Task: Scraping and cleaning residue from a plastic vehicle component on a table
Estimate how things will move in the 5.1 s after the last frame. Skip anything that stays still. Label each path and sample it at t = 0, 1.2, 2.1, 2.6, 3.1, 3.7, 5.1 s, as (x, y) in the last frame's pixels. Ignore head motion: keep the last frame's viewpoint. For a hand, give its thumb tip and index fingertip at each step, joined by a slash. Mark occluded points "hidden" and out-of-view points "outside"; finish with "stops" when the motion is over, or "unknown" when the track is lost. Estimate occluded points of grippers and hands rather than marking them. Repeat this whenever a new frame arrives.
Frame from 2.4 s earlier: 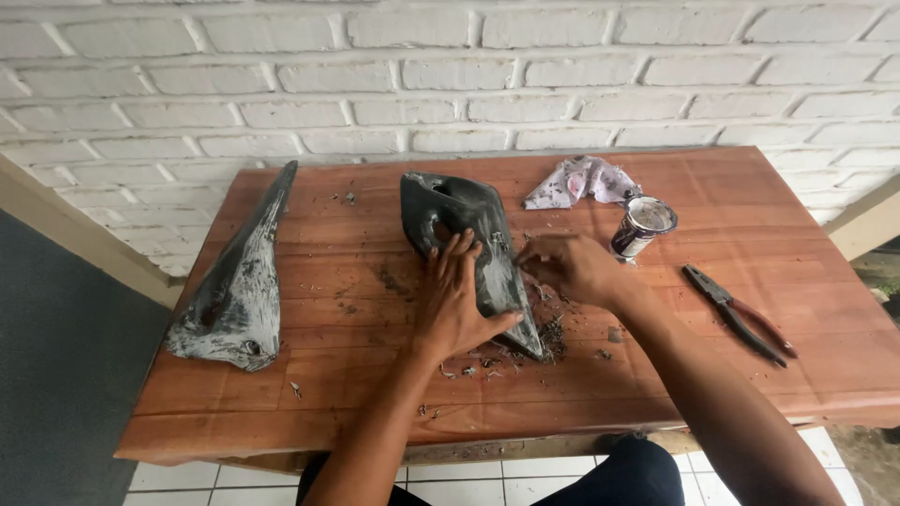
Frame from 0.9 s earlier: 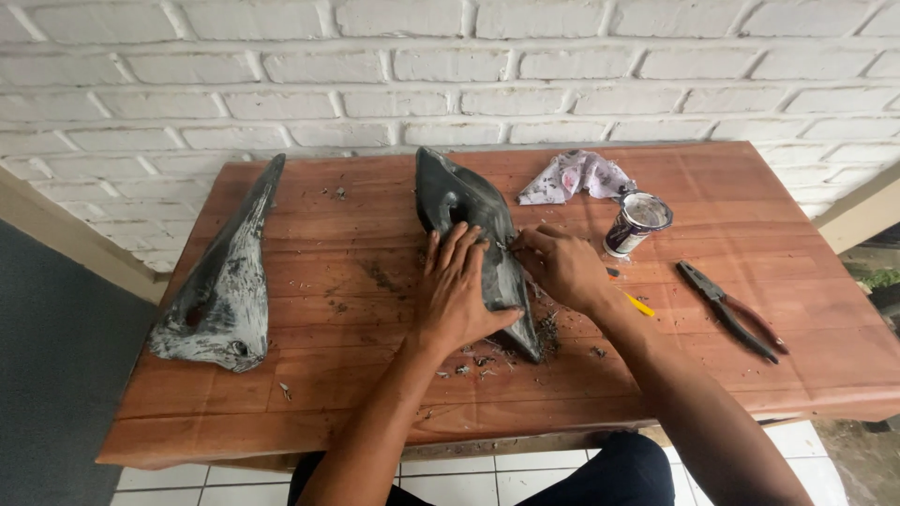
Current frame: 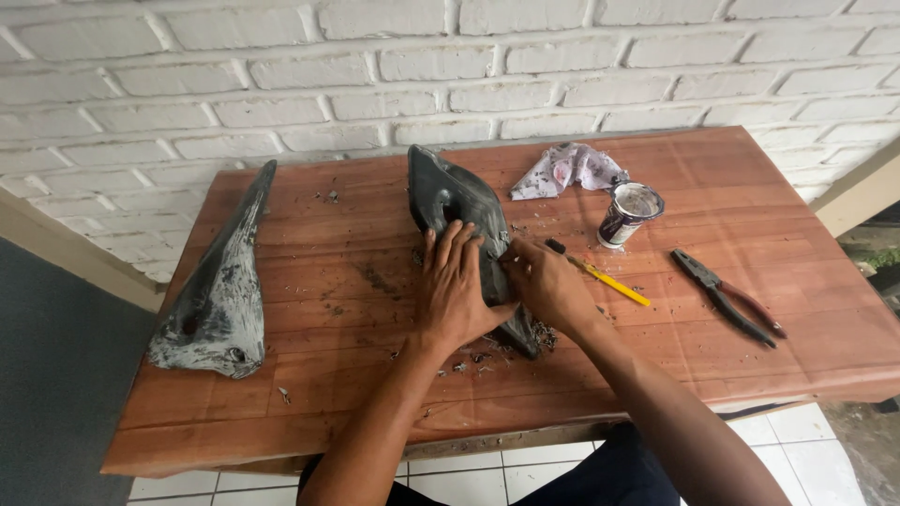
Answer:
orange utility knife: hidden hidden (517, 272) (532, 276) (546, 280) stops
left hand: (514, 311)/(484, 244) (502, 300)/(477, 250) (499, 278)/(496, 279) (474, 309)/(473, 255) (481, 330)/(483, 258) (484, 328)/(488, 263) (487, 331)/(492, 260)
right hand: (508, 261)/(503, 263) (506, 262)/(505, 262) (524, 273)/(525, 270) (510, 261)/(516, 257) stops

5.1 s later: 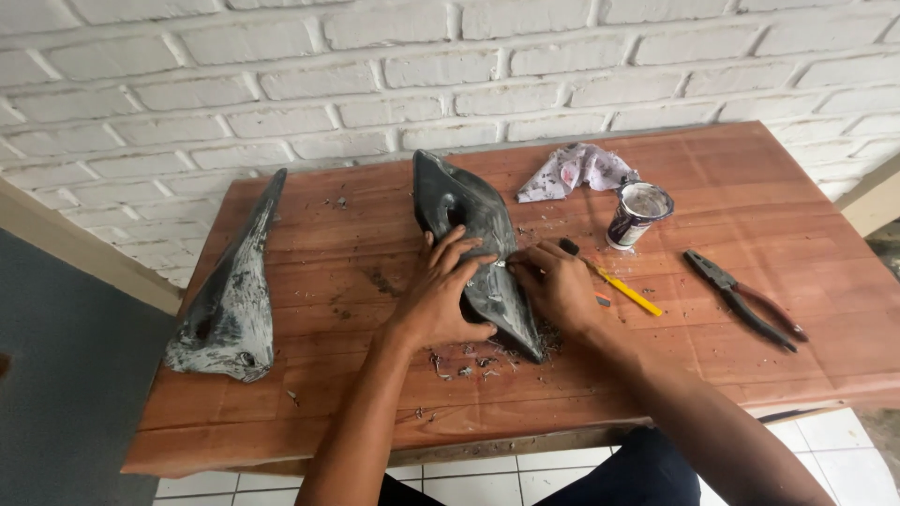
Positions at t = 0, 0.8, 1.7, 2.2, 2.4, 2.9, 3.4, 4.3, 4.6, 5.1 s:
orange utility knife: (554, 282) (560, 292) (566, 317) (560, 296) (555, 296) (556, 302) (563, 315) (575, 329) (574, 333) (575, 326)
left hand: (490, 334)/(495, 262) (493, 331)/(498, 280) (493, 331)/(497, 290) (489, 331)/(495, 268) (490, 333)/(494, 272) (492, 330)/(489, 284) (491, 329)/(492, 294) (508, 322)/(510, 291) (513, 320)/(510, 294) (516, 321)/(509, 301)
right hand: (511, 266)/(512, 259) (518, 286)/(517, 282) (521, 316)/(521, 310) (511, 278)/(510, 270) (509, 283)/(506, 276) (512, 292)/(506, 292) (516, 309)/(513, 310) (526, 309)/(526, 300) (527, 311)/(527, 302) (530, 312)/(525, 307)

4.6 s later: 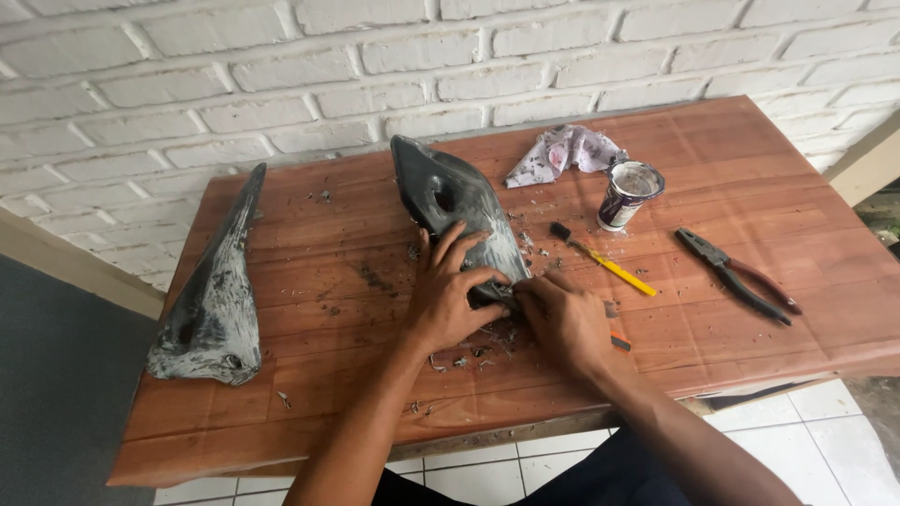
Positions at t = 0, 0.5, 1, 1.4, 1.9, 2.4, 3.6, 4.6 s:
orange utility knife: (570, 319) (570, 311) (569, 308) (571, 306) (575, 300) (571, 290) (578, 286) (604, 295)
left hand: (507, 309)/(503, 282) (510, 309)/(501, 289) (508, 316)/(503, 284) (508, 314)/(505, 290) (507, 314)/(505, 301) (501, 316)/(503, 289) (505, 317)/(509, 293) (510, 315)/(521, 301)
right hand: (520, 299)/(520, 290) (524, 300)/(519, 295) (530, 295)/(525, 288) (532, 298)/(525, 292) (528, 301)/(526, 301) (521, 295)/(520, 290) (529, 295)/(531, 295) (559, 316)/(553, 316)

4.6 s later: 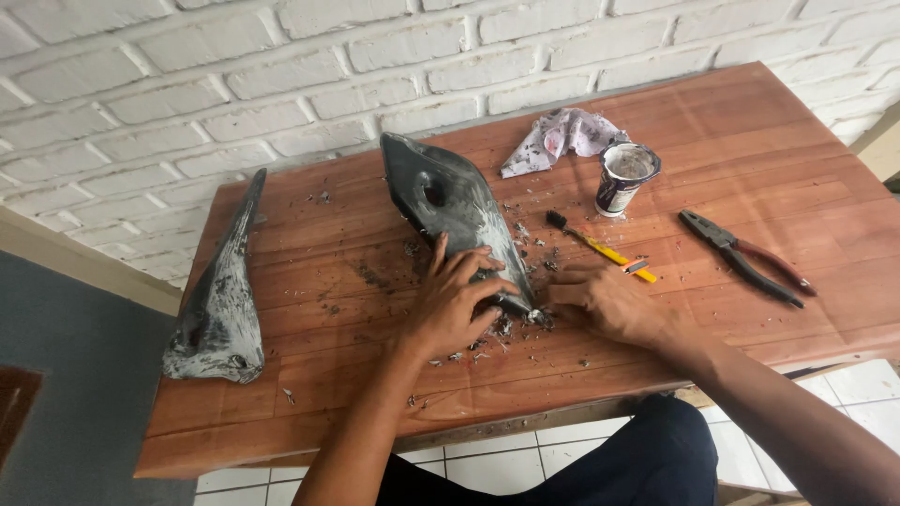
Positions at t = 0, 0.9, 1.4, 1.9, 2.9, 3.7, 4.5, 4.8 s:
dark gray plastic fairing panel: (457, 218) (427, 233) (419, 238) (421, 226) (440, 213) (435, 214) (440, 211) (429, 214)
orange utility knife: (596, 285) (572, 279) (530, 258) hidden hidden (562, 270) (587, 279) (567, 278)
left hand: (502, 309)/(512, 294) (502, 308)/(499, 293) (486, 312)/(471, 284) (483, 317)/(487, 260) (483, 314)/(490, 278) (483, 295)/(480, 286) (505, 311)/(486, 285) (471, 304)/(464, 260)
right hand: (550, 308)/(545, 308) (521, 293)/(519, 293) (504, 268)/(517, 278) (519, 314)/(528, 329) (546, 295)/(548, 284) (503, 297)/(507, 294) (526, 319)/(522, 313) (515, 291)/(513, 286)

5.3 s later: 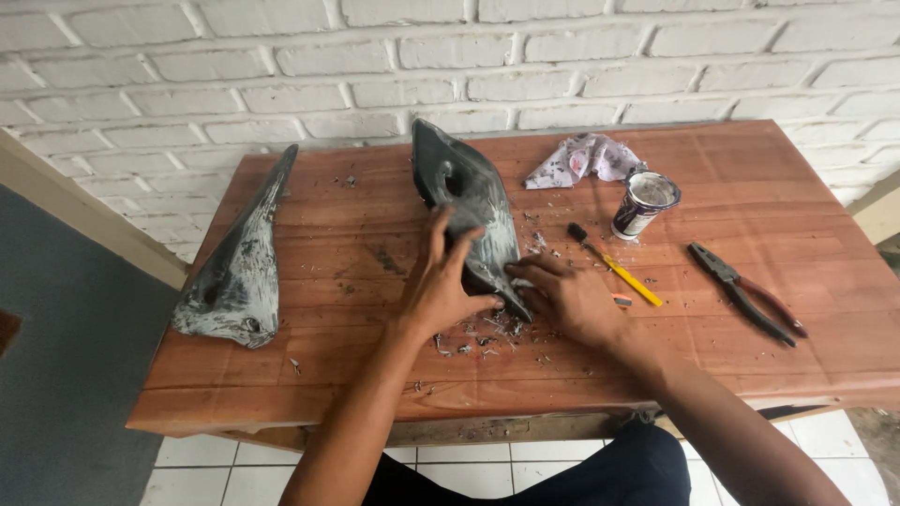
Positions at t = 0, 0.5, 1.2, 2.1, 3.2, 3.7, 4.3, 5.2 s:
dark gray plastic fairing panel: (471, 211) (477, 214) (480, 230) (481, 227) stops
orange utility knife: (574, 292) hidden hidden (558, 277) (546, 263) (540, 263) (538, 263) (531, 258)
left hand: (494, 302)/(482, 234) (496, 313)/(465, 218) (477, 281)/(476, 247) (501, 312)/(459, 247) (490, 309)/(455, 248) (494, 307)/(455, 247) (494, 307)/(455, 245) (494, 309)/(434, 234)
right hand: (521, 290)/(513, 278) (504, 278)/(507, 255) (526, 274)/(523, 267) (513, 308)/(507, 304) (502, 296)/(498, 297) (492, 291)/(489, 291) (491, 286)/(485, 284) (484, 275)/(468, 266)

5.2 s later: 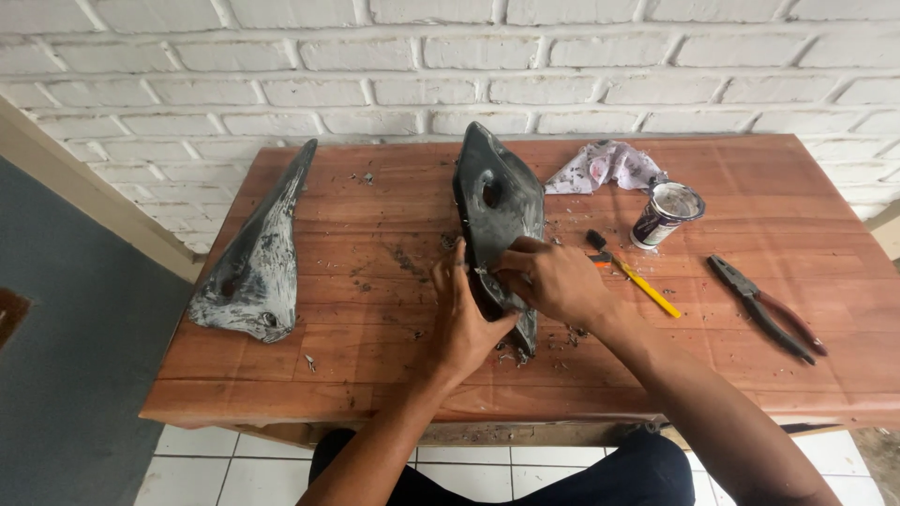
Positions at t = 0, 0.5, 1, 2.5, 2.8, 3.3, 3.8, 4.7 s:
orange utility knife: (555, 264) (556, 259) (550, 249) (582, 297) (580, 295) (579, 295) (577, 291) (575, 283)
left hand: (515, 314)/(459, 236) (515, 312)/(462, 240) (513, 310)/(458, 240) (520, 314)/(498, 257) stops
right hand: (507, 280)/(491, 269) (508, 272)/(496, 265) (501, 259)/(488, 253) (538, 305)/(519, 299) (542, 316)/(526, 311) (536, 309)/(517, 300) (536, 313)/(520, 306) (529, 299)/(513, 299)

